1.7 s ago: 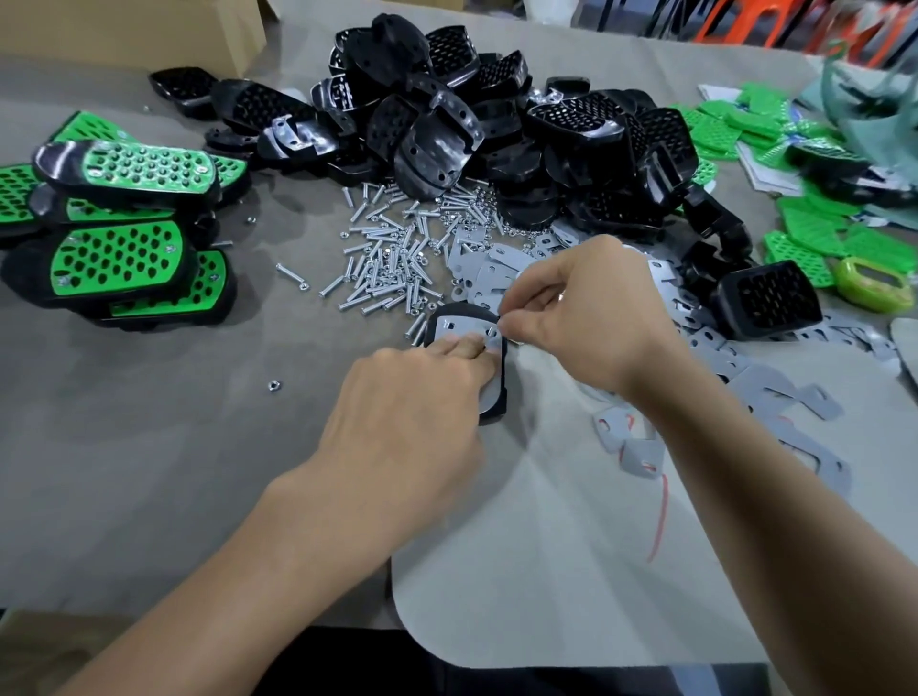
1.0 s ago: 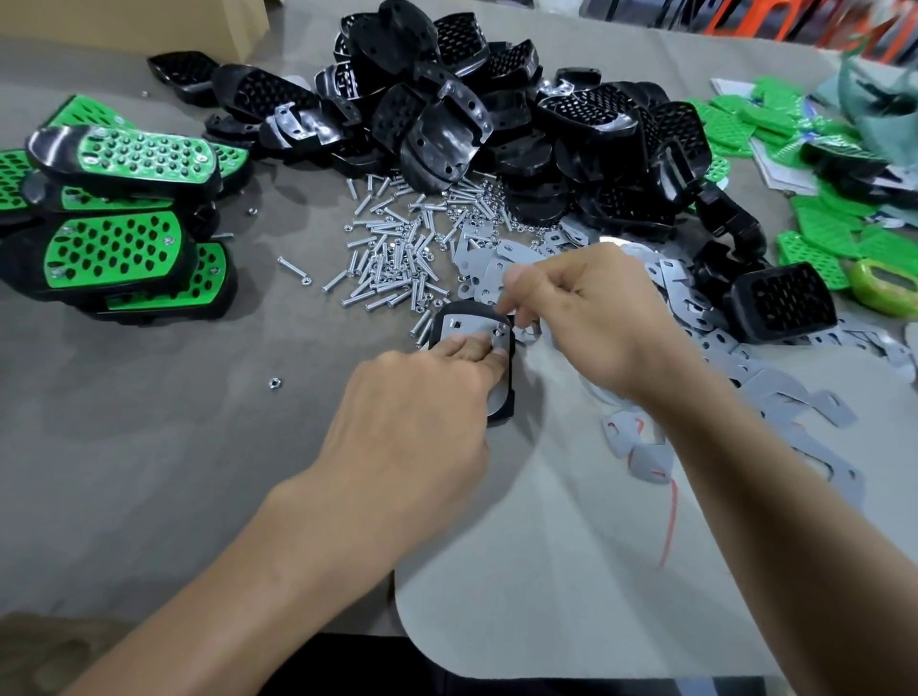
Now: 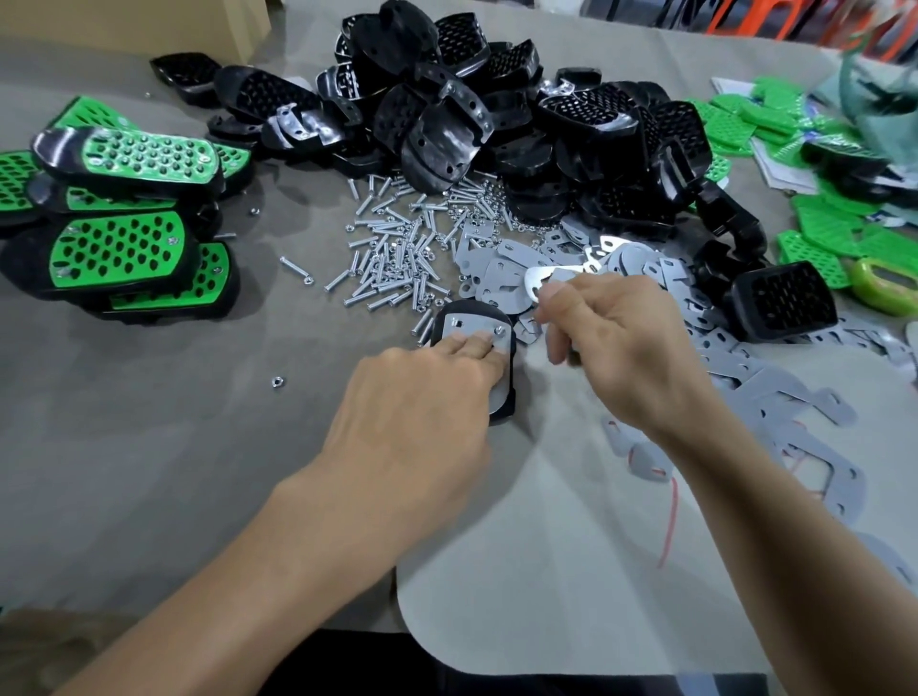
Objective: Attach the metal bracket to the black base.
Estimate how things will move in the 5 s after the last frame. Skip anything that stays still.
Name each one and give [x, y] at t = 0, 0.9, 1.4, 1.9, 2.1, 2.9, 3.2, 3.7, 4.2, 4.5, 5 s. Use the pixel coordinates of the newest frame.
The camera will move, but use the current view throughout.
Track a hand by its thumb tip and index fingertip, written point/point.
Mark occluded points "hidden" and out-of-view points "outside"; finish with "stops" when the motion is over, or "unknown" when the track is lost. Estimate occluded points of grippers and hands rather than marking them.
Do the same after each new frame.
left hand: [477, 382]/[532, 308] [465, 415]/[516, 318] [456, 423]/[505, 345] [458, 407]/[520, 319] [457, 411]/[514, 331] [467, 399]/[525, 312] [466, 397]/[527, 311] [436, 427]/[465, 422] [433, 431]/[478, 395] [435, 428]/[499, 354] [448, 419]/[515, 327]
right hand: [547, 283]/[545, 357] [437, 275]/[445, 270] [450, 304]/[444, 313] [461, 305]/[455, 317] [474, 306]/[464, 323] [496, 321]/[458, 325] [484, 324]/[441, 318] [463, 311]/[464, 321] [458, 305]/[473, 303] [478, 288]/[441, 310] [453, 258]/[440, 278]

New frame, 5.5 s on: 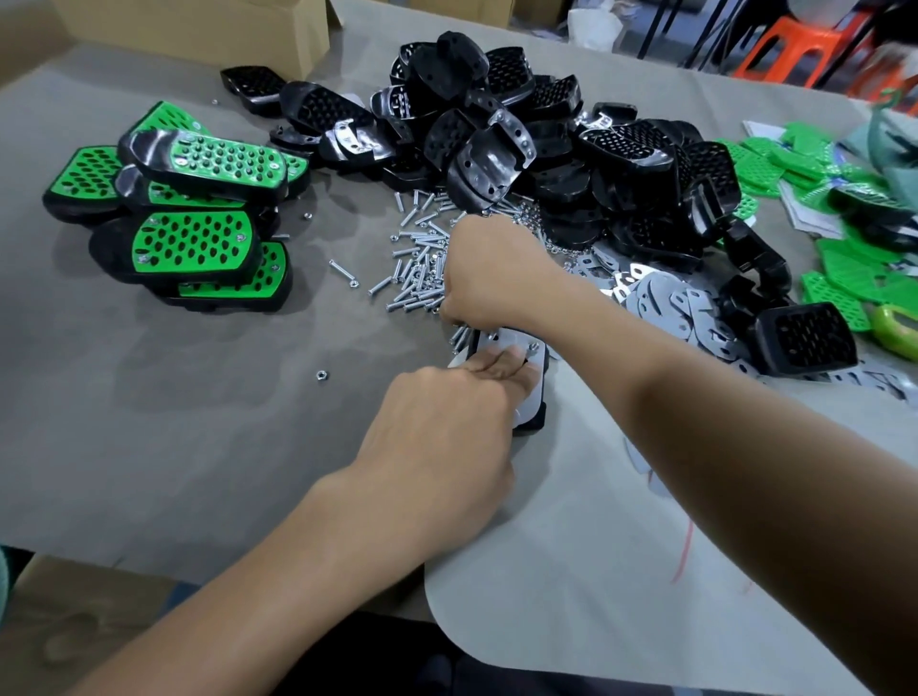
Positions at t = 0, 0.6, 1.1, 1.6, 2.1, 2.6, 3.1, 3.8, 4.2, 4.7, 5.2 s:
right hand: [460, 291]/[473, 285] [508, 323]/[506, 334] [500, 318]/[497, 334] [497, 315]/[510, 339] [506, 327]/[486, 330] [519, 324]/[498, 338] [501, 332]/[485, 334] [510, 314]/[513, 318] [513, 318]/[494, 327] [479, 317]/[516, 322] [490, 298]/[574, 318]

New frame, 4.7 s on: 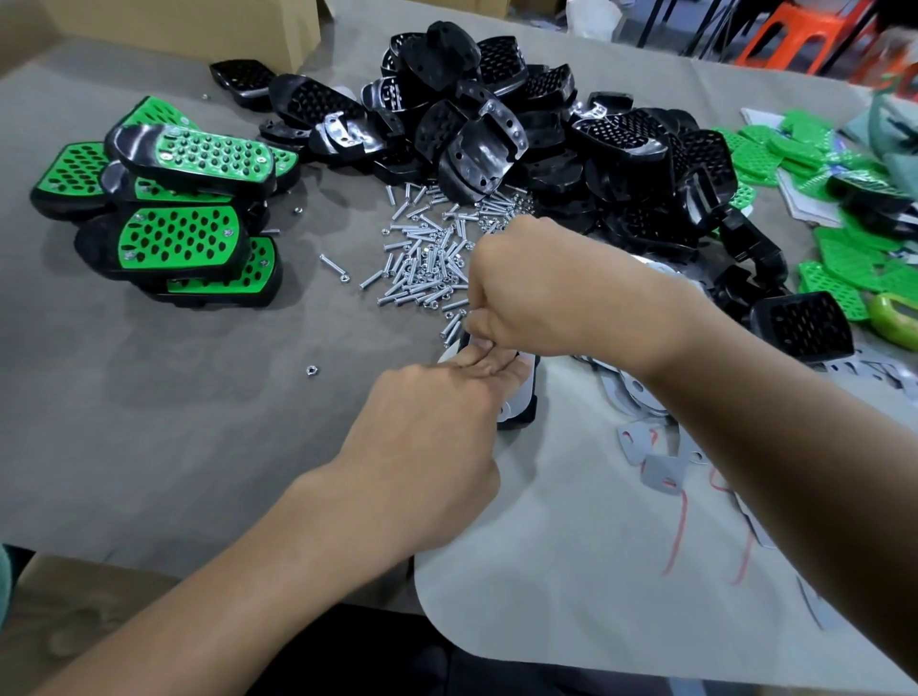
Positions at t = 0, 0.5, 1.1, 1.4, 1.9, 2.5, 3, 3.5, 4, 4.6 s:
black base with metal bracket and green plate: [501, 372] [504, 375] [505, 372] [506, 370] [511, 378] [510, 380] [516, 381] stops
small steel nut: hidden hidden hidden hidden hidden hidden [559, 414] [566, 417] [560, 407] [518, 417]
left hand: [474, 431]/[545, 337] [481, 430]/[554, 340] [480, 430]/[559, 336] [488, 431]/[561, 331] [511, 440]/[540, 370] [497, 420]/[487, 419] [488, 429]/[516, 390] [505, 434]/[523, 403] [513, 440]/[521, 407] [531, 436]/[532, 409]
right hand: [469, 309]/[506, 314] [479, 290]/[563, 309] [512, 307]/[512, 346] [506, 277]/[507, 327] [472, 305]/[452, 304] [496, 269]/[493, 276] [559, 425]/[561, 418] [570, 419]/[569, 422] [566, 407]/[557, 396] [524, 423]/[517, 413]

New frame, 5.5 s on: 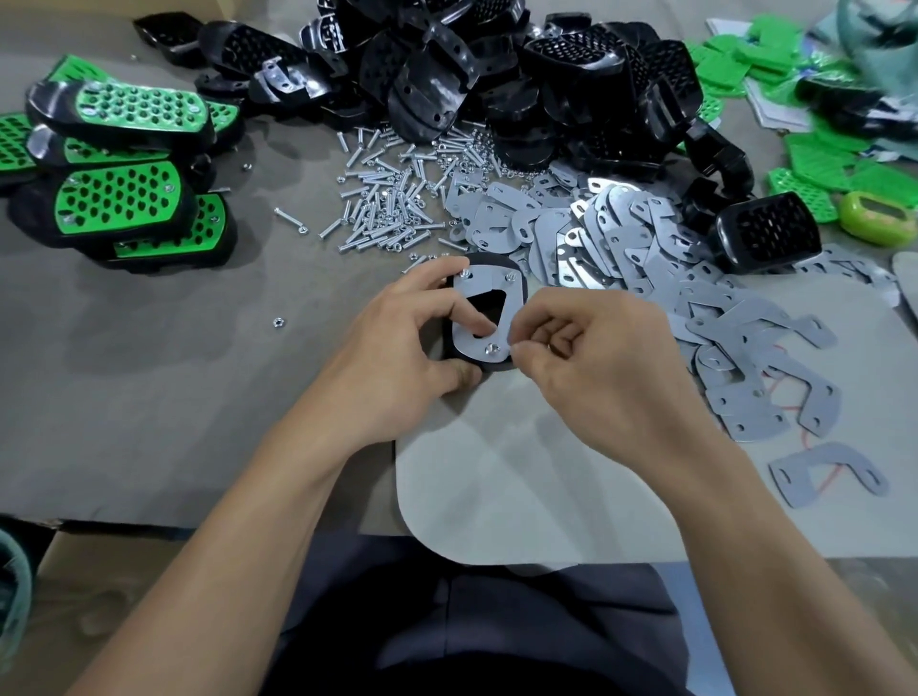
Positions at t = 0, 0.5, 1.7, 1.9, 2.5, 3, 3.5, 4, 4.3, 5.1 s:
small steel nut: [511, 347] [486, 344] hidden hidden hidden [517, 408] [504, 335] [489, 328] [489, 333] [490, 345]
left hand: [478, 376]/[491, 329] [481, 343]/[495, 335] [484, 346]/[498, 333] [482, 348]/[501, 334] [470, 338]/[492, 311] [483, 342]/[500, 334] [482, 339]/[499, 329] [485, 344]/[496, 322] stops
right hand: [520, 348]/[518, 356] [491, 347]/[487, 345] [522, 362]/[505, 359] [492, 394]/[496, 411] [460, 377]/[468, 399] [519, 406]/[529, 412] [510, 330]/[516, 345] [492, 326]/[491, 337] [479, 329]/[499, 353] [500, 301]/[522, 345]

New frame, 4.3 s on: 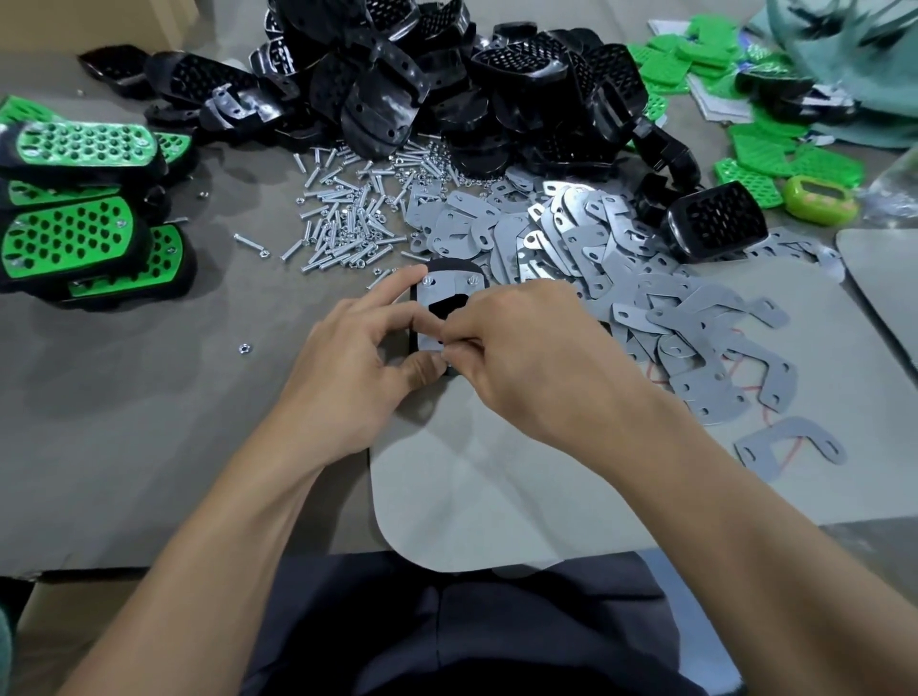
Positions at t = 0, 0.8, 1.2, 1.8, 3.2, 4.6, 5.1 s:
small steel nut: [453, 356] [452, 410] stops
left hand: [453, 353]/[459, 335] [448, 358]/[461, 332] [449, 354]/[461, 333] [457, 352]/[466, 310] [457, 356]/[460, 338] stops
right hand: [443, 339]/[464, 360] [461, 310]/[486, 351] [493, 344]/[445, 339] [455, 351]/[445, 353] [465, 336]/[451, 346] [383, 206]/[382, 208] [369, 212]/[363, 221]

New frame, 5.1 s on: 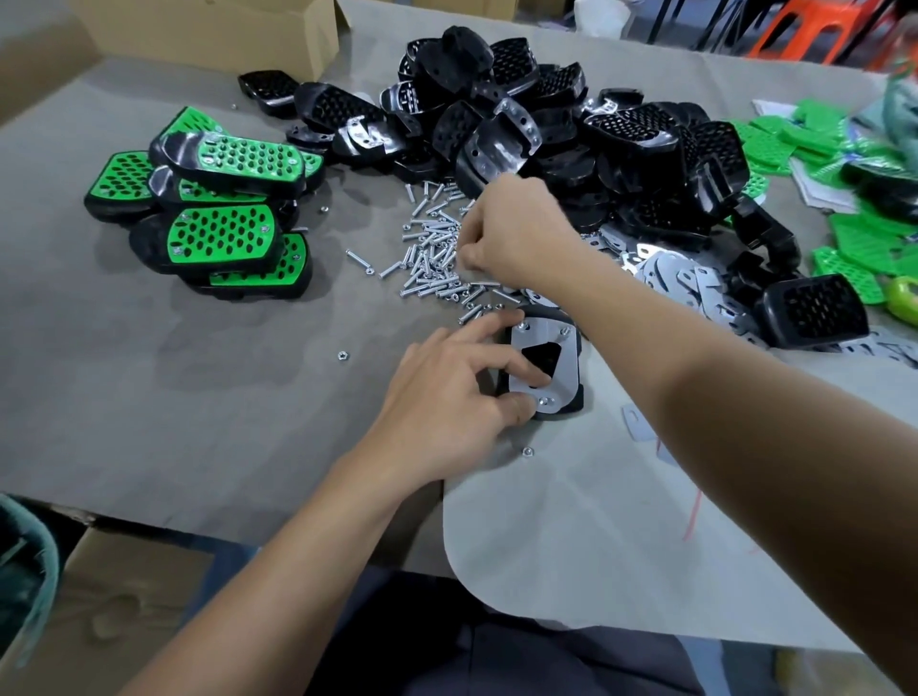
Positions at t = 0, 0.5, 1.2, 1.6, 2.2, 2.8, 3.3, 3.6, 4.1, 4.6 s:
black base with metal bracket and green plate: [542, 360] [541, 363] [542, 364] [541, 363] [543, 363] [542, 361] [545, 340] [566, 333] [535, 343] [518, 362]
small steel nut: [564, 334] [564, 334] [564, 334] [564, 334] [564, 334] [564, 334] hidden hidden hidden [520, 314]
small steel nut: [525, 329] [525, 329] [525, 329] [525, 329] [525, 329] [525, 329] hidden hidden hidden [485, 342]
small steel nut: hidden [554, 384] [536, 396] [544, 401] [547, 400] [547, 399] hidden hidden hidden [567, 397]
left hand: [539, 401]/[551, 384] [537, 399]/[559, 381] [543, 401]/[556, 380] [537, 400]/[553, 377] [538, 399]/[555, 382] [543, 402]/[554, 368] [474, 371]/[450, 261] [561, 337]/[545, 263] [516, 336]/[508, 299] [505, 358]/[522, 329]
right hand: [472, 248]/[465, 255] [564, 391]/[558, 389] [536, 397]/[558, 395] [575, 393]/[533, 388] [576, 424]/[547, 403] [575, 406]/[581, 342] [551, 359]/[578, 305] [652, 351]/[552, 343] [569, 392]/[552, 347] [594, 379]/[576, 318]

